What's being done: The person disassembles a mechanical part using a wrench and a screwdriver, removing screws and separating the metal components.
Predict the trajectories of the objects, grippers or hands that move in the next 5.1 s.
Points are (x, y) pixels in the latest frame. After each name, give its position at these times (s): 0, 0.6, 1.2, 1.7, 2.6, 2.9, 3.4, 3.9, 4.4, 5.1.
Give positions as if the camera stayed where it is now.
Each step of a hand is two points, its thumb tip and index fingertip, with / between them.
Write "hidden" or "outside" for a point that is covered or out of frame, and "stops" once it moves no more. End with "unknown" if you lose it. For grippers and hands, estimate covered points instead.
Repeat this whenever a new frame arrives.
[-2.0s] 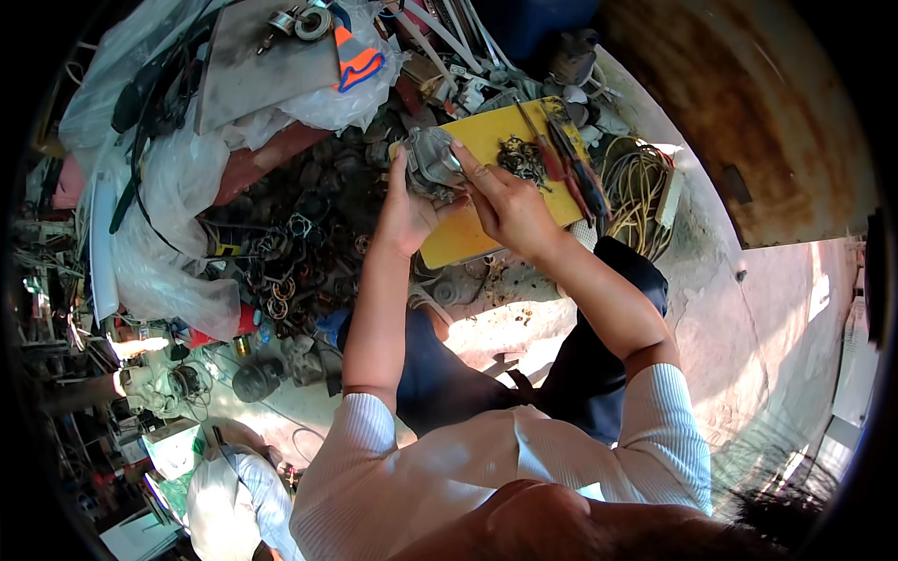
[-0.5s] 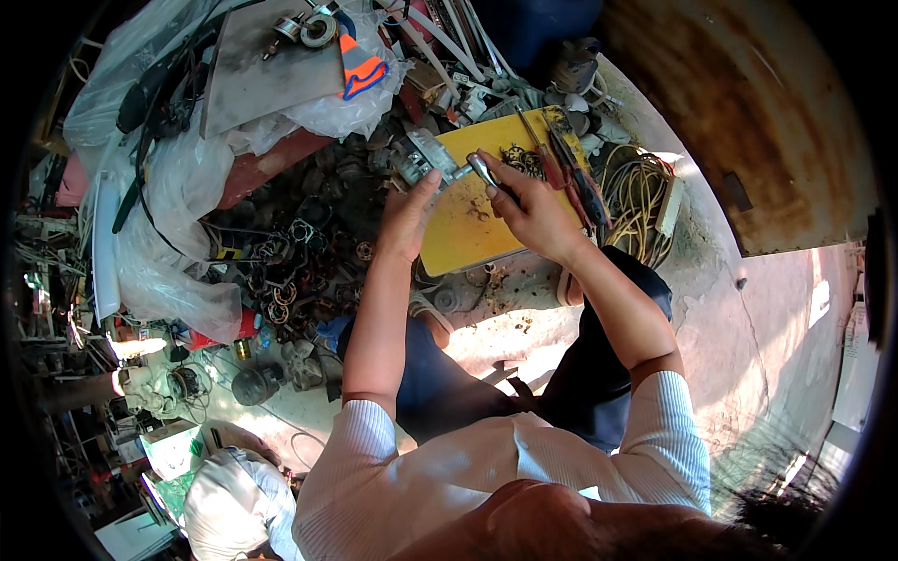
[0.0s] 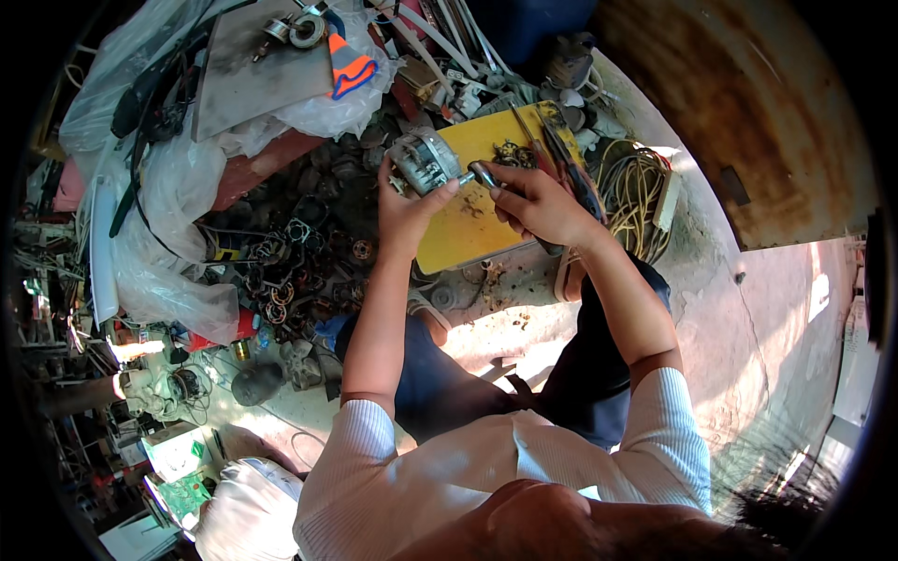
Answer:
round silver metal motor: (422, 160) (424, 161) (445, 178) (438, 191) (433, 192) (436, 192) (435, 191) (433, 194) (423, 192) (424, 182)
ratchet wrench with black grip: (508, 201) (499, 204) (527, 217) (514, 213) (495, 213) (490, 218) (496, 220) (483, 223) (503, 202) (496, 202)
left hand: (454, 185)/(406, 145) (454, 176)/(406, 148) (477, 210)/(417, 162) (469, 215)/(412, 160) (461, 208)/(418, 163) (464, 208)/(424, 160) (460, 212)/(422, 163) (462, 218)/(421, 163) (440, 198)/(413, 170) (428, 179)/(406, 157)
right hand: (495, 196)/(477, 170) (489, 200)/(479, 169) (504, 203)/(491, 187) (488, 200)/(489, 210) (477, 206)/(470, 189) (483, 215)/(481, 182) (474, 202)/(474, 214) (481, 227)/(478, 186) (494, 207)/(491, 172) (492, 208)/(474, 171)

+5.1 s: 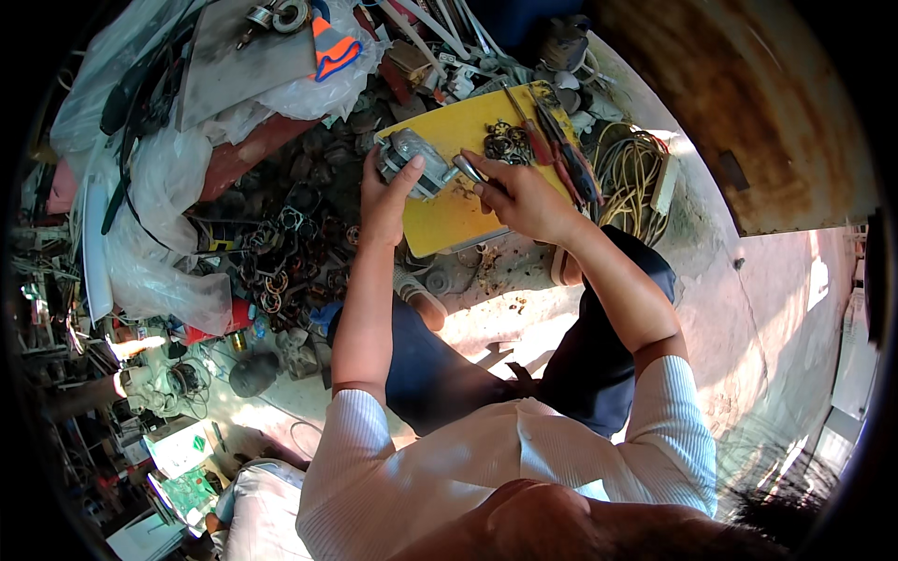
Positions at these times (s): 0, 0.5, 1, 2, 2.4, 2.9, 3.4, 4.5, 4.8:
round silver metal motor: (414, 164) (411, 157) (411, 162) (426, 172) (403, 161) (403, 148) (408, 136) (409, 145) (408, 145)
ratchet wrench with black grip: (487, 182) (479, 178) (447, 182) (455, 187) (498, 142) (482, 173) (469, 200) stops
black-handled screwdriver: (567, 154) (567, 154) (567, 154) (567, 154) (567, 154) (567, 154) (567, 154) (504, 156) (501, 155)
small round white plastic cap: hidden hidden hidden hidden hidden hidden (431, 160) (413, 113) (410, 113)
left hand: (417, 160)/(395, 139) (410, 143)/(386, 133) (376, 137)/(419, 138) (380, 139)/(437, 144) (357, 146)/(424, 140) (356, 143)/(410, 141) (368, 140)/(414, 145) (372, 135)/(401, 125) (368, 130)/(402, 127)
right hand: (483, 188)/(464, 151) (475, 182)/(460, 146) (458, 188)/(432, 145) (458, 193)/(433, 151) (492, 144)/(494, 103) (453, 191)/(447, 166) (570, 100)/(563, 94) (536, 167)/(524, 131) (531, 174)/(514, 144)

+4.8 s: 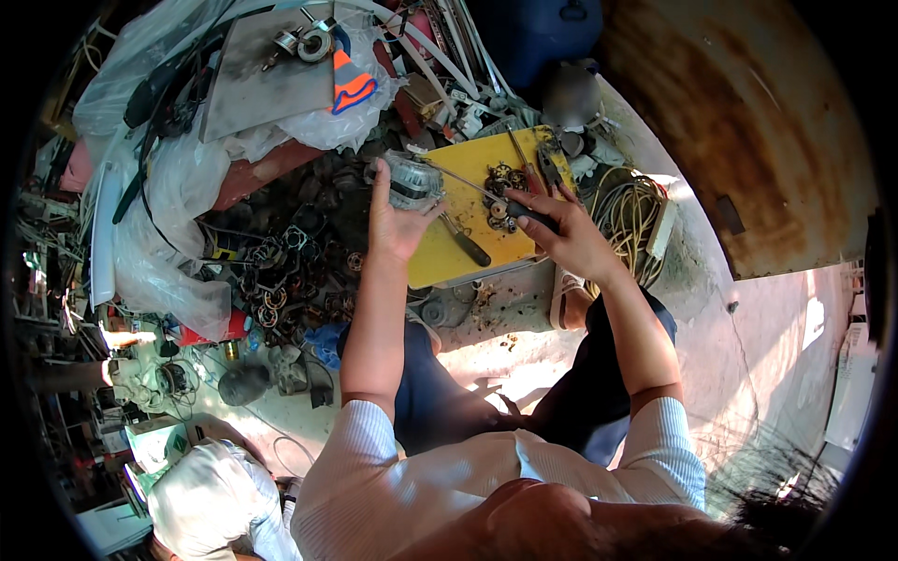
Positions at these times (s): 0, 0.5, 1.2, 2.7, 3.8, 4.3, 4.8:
round silver metal motor: (413, 181) (421, 183) (420, 183) (396, 182) (418, 204) (415, 209) (422, 213)
black-handled screwdriver: (498, 198) (498, 207) (486, 215) (558, 185) hidden (557, 231) (557, 231)
small round white plastic cap: (417, 150) (428, 151) (430, 154) (451, 162) stops
left hand: (376, 163)/(408, 162) (394, 163)/(421, 162) (396, 158)/(414, 156) (365, 167)/(391, 160) (428, 223)/(403, 160) (429, 228)/(399, 164) (440, 231)/(402, 178)
right hand: (524, 218)/(511, 188) (520, 219)/(502, 205) (499, 238)/(487, 209) (567, 192)/(575, 181) (533, 187)/(548, 187) (540, 170)/(552, 170) (521, 177)/(537, 177)

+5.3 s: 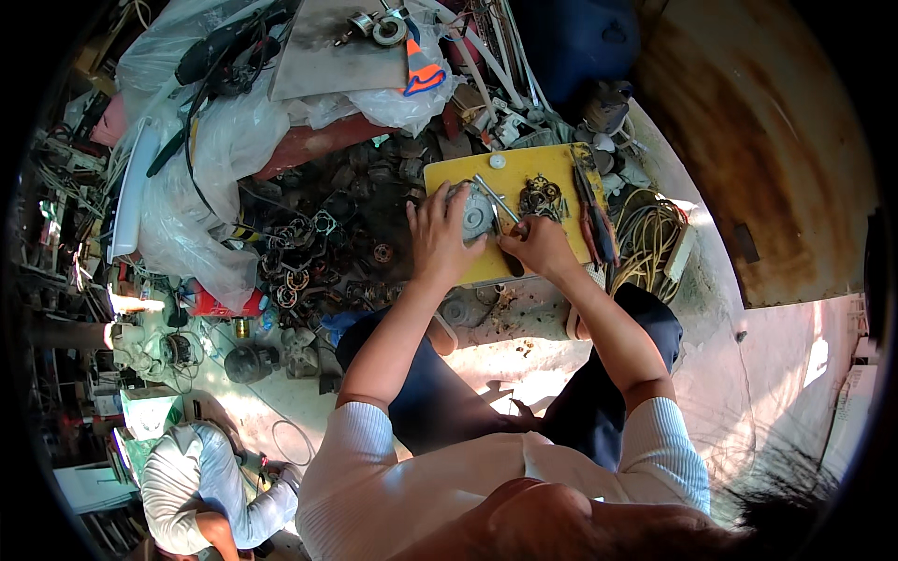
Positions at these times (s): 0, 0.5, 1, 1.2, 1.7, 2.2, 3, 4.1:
ratchet wrench with black grip: (507, 248) (512, 234) stops
red-handled screwdriver: (514, 216) (513, 219) (551, 179) (554, 180) (549, 196) (548, 189) stops
left hand: (477, 238)/(463, 186) (467, 241)/(439, 183) (482, 247)/(471, 192) (486, 247)/(466, 187) (487, 247)/(462, 189) (488, 247)/(463, 189) (457, 196)/(458, 195) (458, 193)/(458, 194)
right hand: (504, 238)/(524, 234) (505, 240)/(522, 241) (559, 189)/(560, 182) (589, 169)/(581, 175) (586, 183)/(568, 197) (588, 177)/(569, 185) (586, 176)/(579, 174) (586, 185)/(583, 177)

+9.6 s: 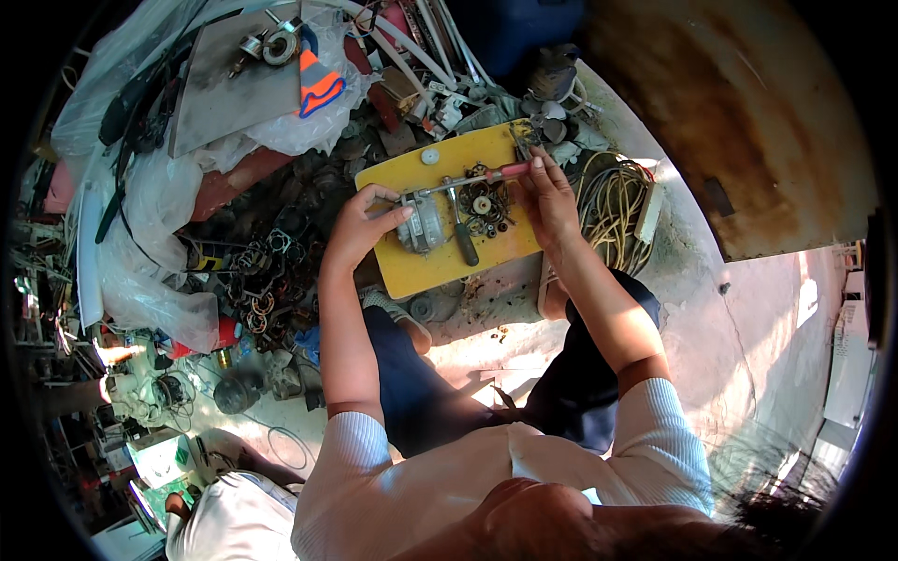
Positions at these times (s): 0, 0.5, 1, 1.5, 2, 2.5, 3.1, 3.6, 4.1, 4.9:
red-handled screwdriver: (488, 175) (488, 177) (489, 172) (479, 174) (478, 154) (476, 161) (477, 163) (483, 163) stops
right hand: (532, 162)/(527, 149) (535, 161)/(528, 150) (534, 157)/(531, 143) (529, 156)/(525, 146) (524, 133)/(516, 127) (519, 138)/(513, 130) (519, 141)/(515, 131) (525, 144)/(520, 137) (525, 143)/(521, 138) (533, 139)/(530, 134)

